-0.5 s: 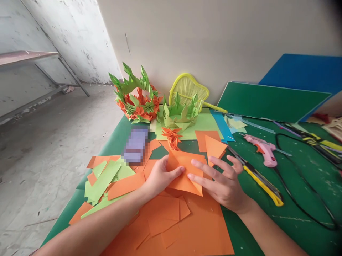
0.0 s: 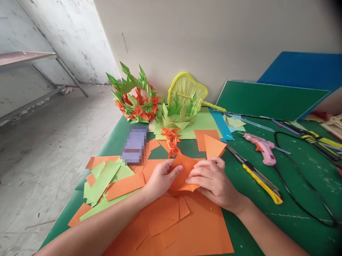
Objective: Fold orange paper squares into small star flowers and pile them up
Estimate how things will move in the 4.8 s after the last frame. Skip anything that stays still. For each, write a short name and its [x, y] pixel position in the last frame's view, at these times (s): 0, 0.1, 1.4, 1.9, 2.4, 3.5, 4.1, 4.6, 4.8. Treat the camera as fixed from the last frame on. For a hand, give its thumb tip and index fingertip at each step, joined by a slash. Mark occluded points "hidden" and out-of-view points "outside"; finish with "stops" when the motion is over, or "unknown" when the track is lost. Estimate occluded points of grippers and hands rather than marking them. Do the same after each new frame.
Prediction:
left hand: [183, 166]/[172, 174] [183, 167]/[175, 178] [184, 167]/[175, 164] [183, 167]/[185, 170] [184, 167]/[187, 167] [180, 172]/[182, 177] stops
right hand: [195, 181]/[189, 184] [190, 178]/[192, 181] [200, 166]/[201, 169] [198, 166]/[205, 171] [198, 165]/[202, 159] [193, 169]/[191, 156] stops

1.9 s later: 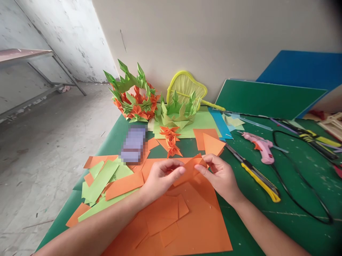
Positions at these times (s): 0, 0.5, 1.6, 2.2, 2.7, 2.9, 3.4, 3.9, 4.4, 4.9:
orange paper square: [188, 170] [187, 169] [184, 174] [184, 174] [183, 175] [184, 175] [183, 175] [183, 175] [184, 174] [186, 175]
left hand: [182, 166]/[184, 168] [183, 166]/[186, 166] [179, 171]/[181, 176] stops
right hand: [197, 165]/[204, 169] [197, 164]/[200, 158] [192, 168]/[190, 155] [191, 167]/[191, 155] [190, 167]/[191, 156] [191, 167]/[192, 155] [194, 180]/[187, 181] [195, 182]/[188, 181] [183, 198]/[177, 193] [206, 173]/[213, 185]

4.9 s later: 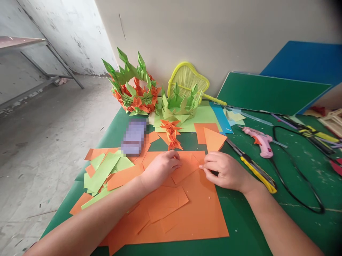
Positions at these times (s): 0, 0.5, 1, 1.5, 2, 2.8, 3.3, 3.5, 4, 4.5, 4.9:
orange paper square: [185, 168] [184, 167] [188, 156] [186, 163] [185, 158] stops
left hand: [178, 163]/[180, 169] [180, 162]/[183, 162] [180, 161]/[182, 161] [180, 172]/[181, 172] [177, 162]/[176, 165] [175, 160]/[175, 166] [174, 160]/[174, 166] [174, 161]/[173, 167] [174, 167]/[183, 167] [176, 166]/[183, 168] [172, 167]/[182, 168]
right hand: [205, 166]/[212, 177] [196, 164]/[191, 151] [204, 162]/[201, 164] [197, 172]/[196, 174] [194, 162]/[195, 166] [195, 159]/[193, 162] [195, 158]/[193, 163] [195, 159]/[193, 163] [194, 159]/[193, 163] [193, 161]/[190, 166] [192, 169]/[188, 171]

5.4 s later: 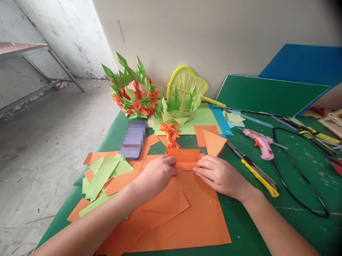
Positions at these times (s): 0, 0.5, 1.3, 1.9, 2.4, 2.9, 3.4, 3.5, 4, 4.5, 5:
left hand: [171, 170]/[175, 177] [168, 170]/[176, 178] [172, 168]/[172, 166] [174, 165]/[168, 169] [171, 163]/[172, 170] [177, 168]/[174, 172] [175, 166]/[173, 171] [175, 166]/[173, 171] [174, 175]/[186, 175] [174, 178]/[184, 179] [180, 177]/[183, 178]
right hand: [197, 172]/[195, 175] [189, 173]/[186, 173] [195, 164]/[191, 157] [185, 175]/[178, 169] [186, 174]/[178, 169] [185, 174]/[178, 168] [188, 173]/[181, 169] [193, 170]/[187, 170] [194, 162]/[188, 147] [195, 163]/[189, 163] [192, 167]/[187, 167]

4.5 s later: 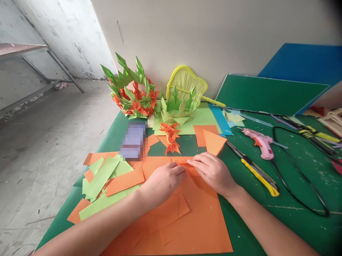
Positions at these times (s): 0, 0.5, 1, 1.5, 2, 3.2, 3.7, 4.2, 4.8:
left hand: [174, 179]/[184, 180] [180, 177]/[183, 178] [178, 177]/[185, 180] [173, 181]/[185, 180] [171, 189]/[182, 181] [182, 173]/[183, 176] [182, 168]/[186, 170] [178, 157]/[172, 150] [182, 160]/[186, 158]
right hand: [195, 163]/[189, 163] [192, 167]/[187, 167] [193, 167]/[187, 167] [198, 166]/[189, 167] [201, 165]/[189, 162] [192, 166]/[188, 158] [190, 170]/[193, 177] [198, 162]/[200, 164] [194, 176]/[181, 169]

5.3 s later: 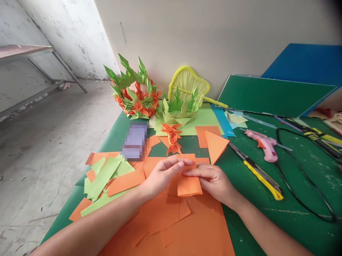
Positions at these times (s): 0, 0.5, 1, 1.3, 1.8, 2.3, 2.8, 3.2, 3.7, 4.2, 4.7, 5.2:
orange paper square: [188, 176] [188, 167] [187, 164] [187, 163] [189, 163] [187, 165] [188, 166] [189, 167] [190, 167] [189, 167] [189, 171] [186, 167]
left hand: [185, 162]/[193, 163] [190, 171]/[190, 172] [187, 169]/[184, 167] [186, 167]/[187, 168] [185, 168]/[188, 165] [188, 169]/[187, 164] [186, 168]/[186, 169] [186, 168]/[187, 169] [186, 168]/[186, 168] [185, 169]/[185, 171] [186, 173]/[190, 172] [191, 173]/[185, 166]
right hand: [193, 175]/[183, 174] [189, 172]/[189, 180] [194, 166]/[192, 162] [195, 168]/[196, 168] [196, 166]/[197, 162] [194, 167]/[195, 167] [193, 168]/[195, 169] [192, 168]/[194, 169] [193, 169]/[194, 169] [192, 170]/[195, 172] [190, 173]/[193, 178] [194, 167]/[198, 174]

